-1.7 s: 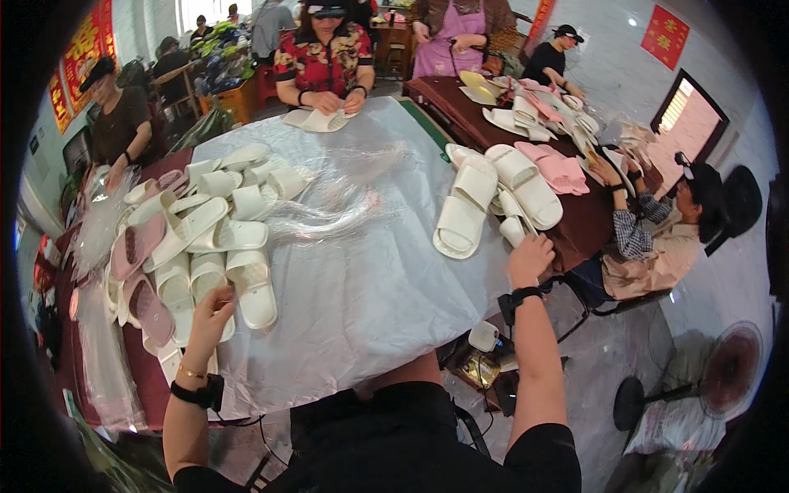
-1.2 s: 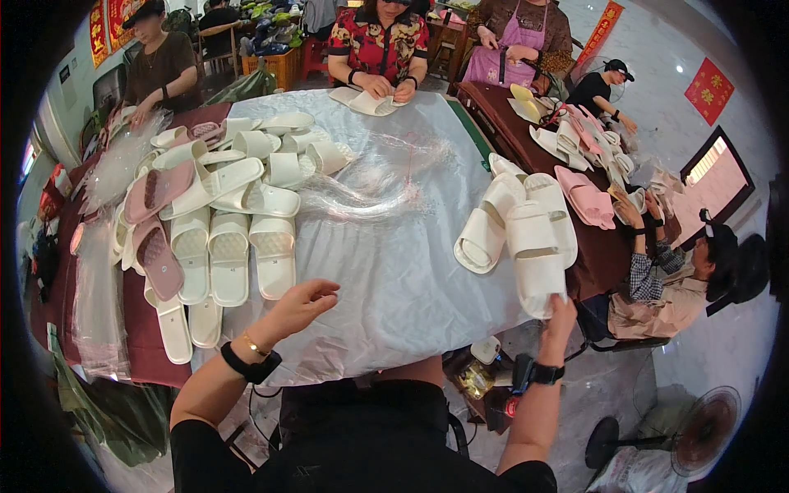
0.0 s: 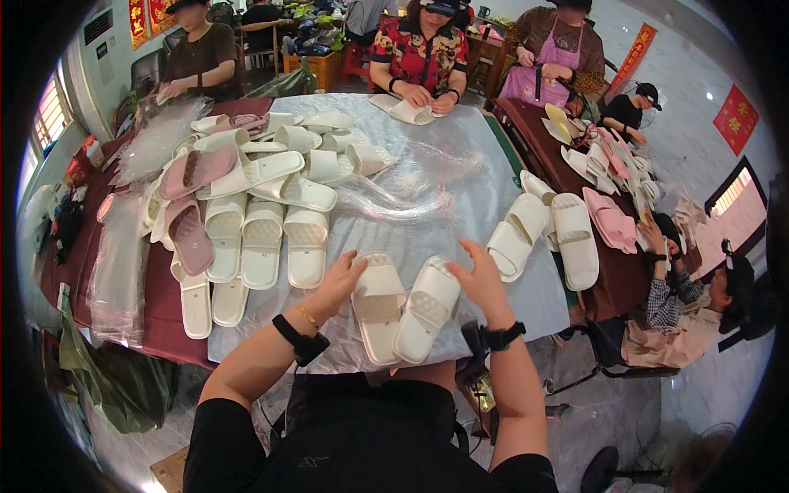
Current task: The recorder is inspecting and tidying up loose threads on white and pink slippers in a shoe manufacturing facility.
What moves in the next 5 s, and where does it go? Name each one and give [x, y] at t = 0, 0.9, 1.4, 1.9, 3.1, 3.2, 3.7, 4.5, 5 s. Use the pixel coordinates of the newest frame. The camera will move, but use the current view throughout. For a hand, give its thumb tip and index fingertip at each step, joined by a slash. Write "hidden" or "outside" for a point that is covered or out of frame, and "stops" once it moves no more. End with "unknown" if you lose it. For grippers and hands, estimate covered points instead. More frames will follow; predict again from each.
thin clear plastic tie: hidden hidden [386, 222] [405, 251] [417, 366] [416, 365] [421, 385] [409, 341] [388, 314]
left hand: [363, 261]/[358, 259] [364, 241]/[365, 239] [385, 222]/[384, 220] [397, 255]/[398, 251] [401, 367]/[411, 347] [403, 370]/[409, 357] [398, 381]/[401, 376] [387, 344]/[397, 332] [355, 293]/[359, 284]
right hand: [449, 268]/[461, 244] [442, 308]/[451, 284] [454, 283]/[468, 261] [406, 253]/[412, 259] [425, 371]/[429, 371] [424, 373]/[428, 372] [434, 397]/[436, 398] [419, 357]/[426, 362] [414, 348]/[421, 351]

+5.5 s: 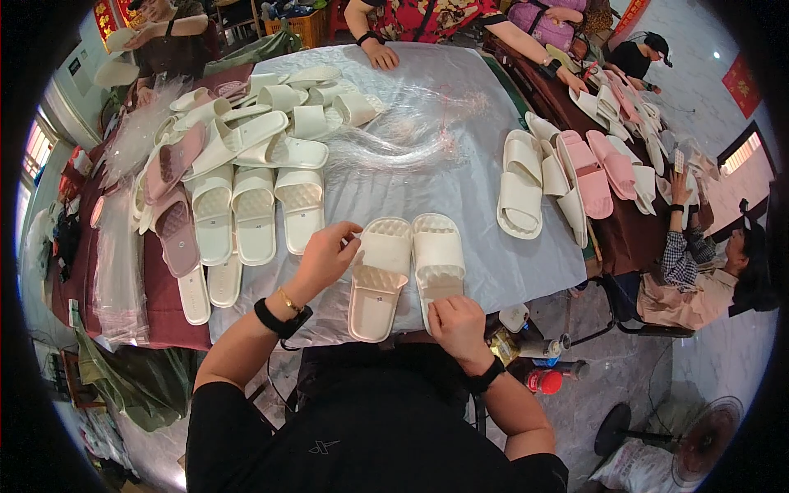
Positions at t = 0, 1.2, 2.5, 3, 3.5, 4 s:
white slide slipper: [439, 265] [439, 265] [439, 265] [439, 265] [455, 259] [436, 277]
thin clear plastic tie: [394, 269] [390, 251] [387, 255] [389, 253] [414, 233] [423, 234]
left hand: [356, 242]/[358, 232] [367, 214]/[354, 229] [369, 225]/[356, 238] [372, 222]/[365, 221] [411, 226]/[411, 221] [419, 235]/[419, 231]
right hand: [432, 307]/[439, 312] [410, 285]/[416, 290] [403, 287]/[413, 296] [407, 284]/[416, 287] [408, 286]/[431, 254] [394, 319]/[410, 278]

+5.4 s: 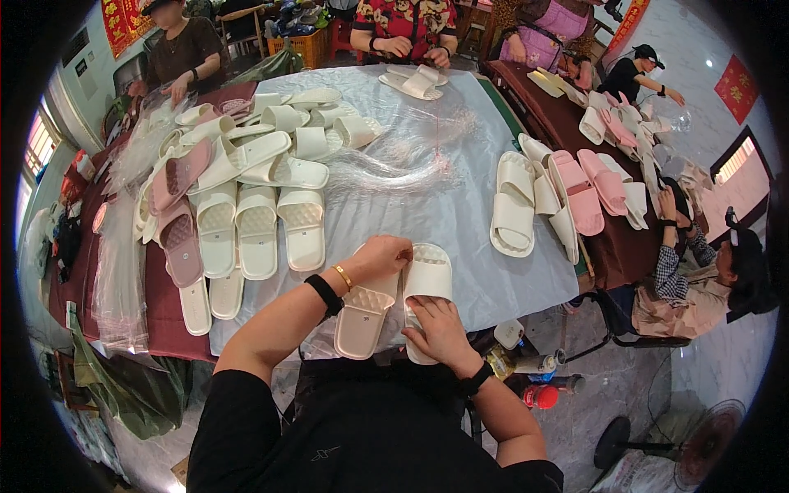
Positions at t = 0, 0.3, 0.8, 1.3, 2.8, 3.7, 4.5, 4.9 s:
white slide slipper: [428, 292] [429, 292] [430, 291] [416, 301] stops
thin clear plastic tie: [411, 260] [411, 259] [410, 259] [418, 258] [410, 243] [409, 244] [404, 250] [417, 242]
left hand: [404, 260]/[407, 256] [403, 259]/[407, 256] [405, 262]/[406, 257] [405, 249]/[404, 247] [406, 251]/[409, 239] [407, 253]/[410, 239] [404, 259]/[404, 244] [402, 251]/[404, 244]
right hand: [407, 331]/[410, 300] [409, 328]/[413, 299] [411, 326]/[415, 299] [435, 285]/[437, 272] [416, 243]/[415, 246] [414, 244]/[412, 245] [409, 255]/[409, 253] [431, 243]/[429, 235]

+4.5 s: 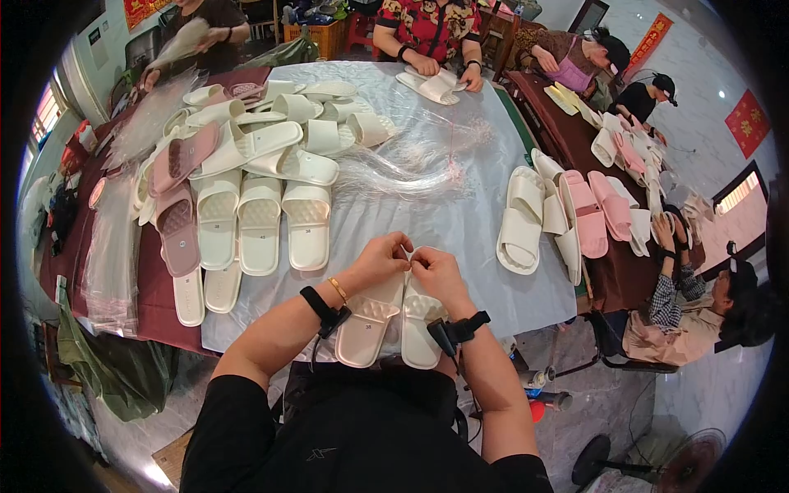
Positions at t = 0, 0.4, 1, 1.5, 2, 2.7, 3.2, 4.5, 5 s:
white slide slipper: [369, 313] [369, 314] [212, 120] [194, 129] stops
white slide slipper: [422, 318] [420, 314] [259, 87] [229, 143] stops
white slide slipper: [519, 238] [519, 238] [519, 238] [514, 230] [437, 280] [369, 292] [325, 289] [379, 297] [372, 300]
white slide slipper: [525, 192] [525, 192] [525, 192] [526, 196] [475, 238] [431, 272] [443, 310] [438, 304] [438, 304]
nested pair of white slippers: [561, 228] [561, 228] [561, 228] [561, 228] [561, 228] [561, 228] [561, 228] [536, 239] [533, 239]
left hand: [408, 266]/[410, 250] [408, 258]/[410, 251] [193, 59]/[193, 49] [316, 231]/[321, 209] [410, 305]/[412, 297] [309, 305]/[321, 287] [270, 243]/[277, 241] [380, 307]/[367, 271] [385, 239]/[380, 204]
right hand: [414, 262]/[414, 260] [438, 252]/[436, 244] [536, 261]/[547, 251] [518, 244]/[514, 246] [443, 309]/[432, 305] [454, 266]/[450, 260] [489, 287]/[485, 283] [490, 242]/[498, 219] [441, 218]/[437, 210]

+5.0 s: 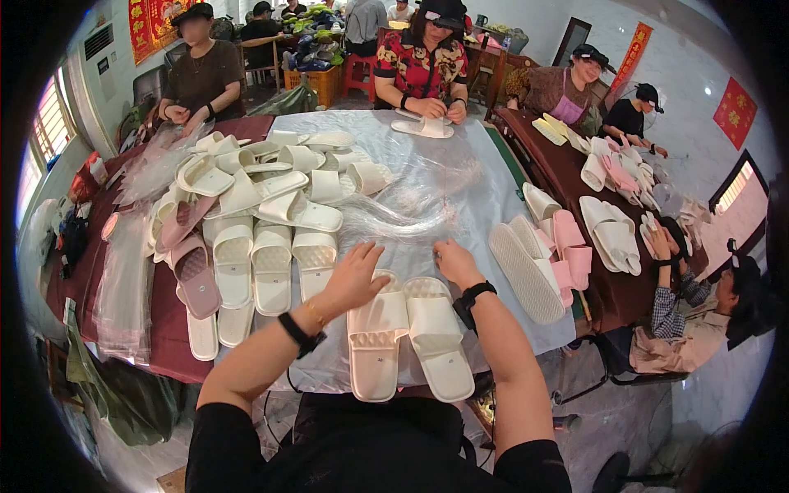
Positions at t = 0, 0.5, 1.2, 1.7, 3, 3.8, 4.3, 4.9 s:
thin clear plastic tie: hidden [449, 257] [505, 314] [423, 364] [409, 342] [411, 342] [424, 318] [426, 300]
left hand: [386, 279]/[380, 248] [406, 267]/[400, 236] [396, 251]/[398, 220] [398, 373]/[403, 356] [380, 360]/[386, 344] [391, 357]/[387, 355] [391, 349]/[386, 348] [389, 350]/[390, 344]
right hand: [438, 258]/[435, 251] [455, 275]/[453, 276] [512, 322]/[512, 321] [447, 372]/[448, 369] [432, 361]/[430, 349] [426, 366]/[428, 341] [454, 302]/[454, 300] [444, 294]/[449, 292]

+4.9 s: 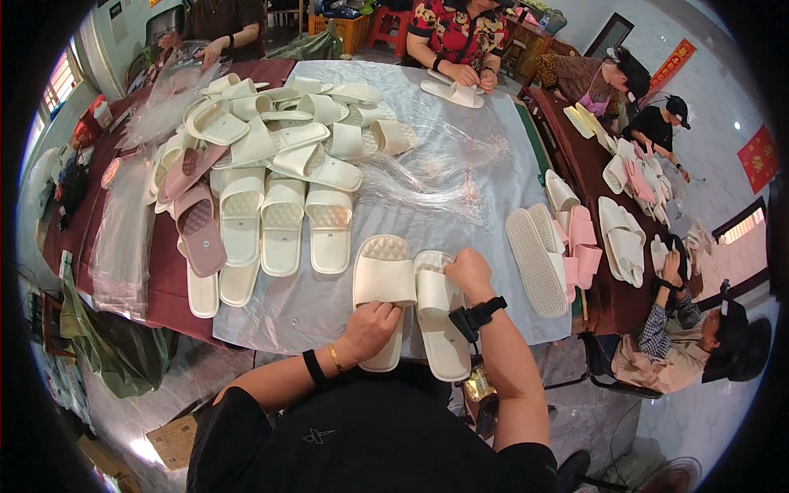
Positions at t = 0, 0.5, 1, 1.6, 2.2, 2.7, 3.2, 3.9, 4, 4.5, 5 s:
thin clear plastic tie: [434, 271] [438, 272] [452, 263] [448, 275] [443, 297] [444, 299] [394, 342] [405, 349] [404, 349] [406, 333] [408, 324]
left hand: [393, 320]/[395, 314] [394, 320]/[400, 304] [394, 320]/[399, 305] [405, 332]/[399, 309] [403, 339]/[395, 309] [395, 351]/[391, 310] [396, 327]/[391, 307] [399, 345]/[390, 320] [396, 346]/[387, 322] [392, 338]/[386, 325] [390, 320]/[383, 320]
right hand: [453, 268]/[457, 267] [455, 268]/[462, 265] [462, 259]/[468, 262] [457, 273]/[468, 272] [450, 295]/[457, 304] [452, 295]/[459, 302] [385, 361]/[383, 349] [411, 356]/[420, 358] [408, 359]/[416, 360] [417, 345]/[420, 334] [426, 342]/[425, 329]

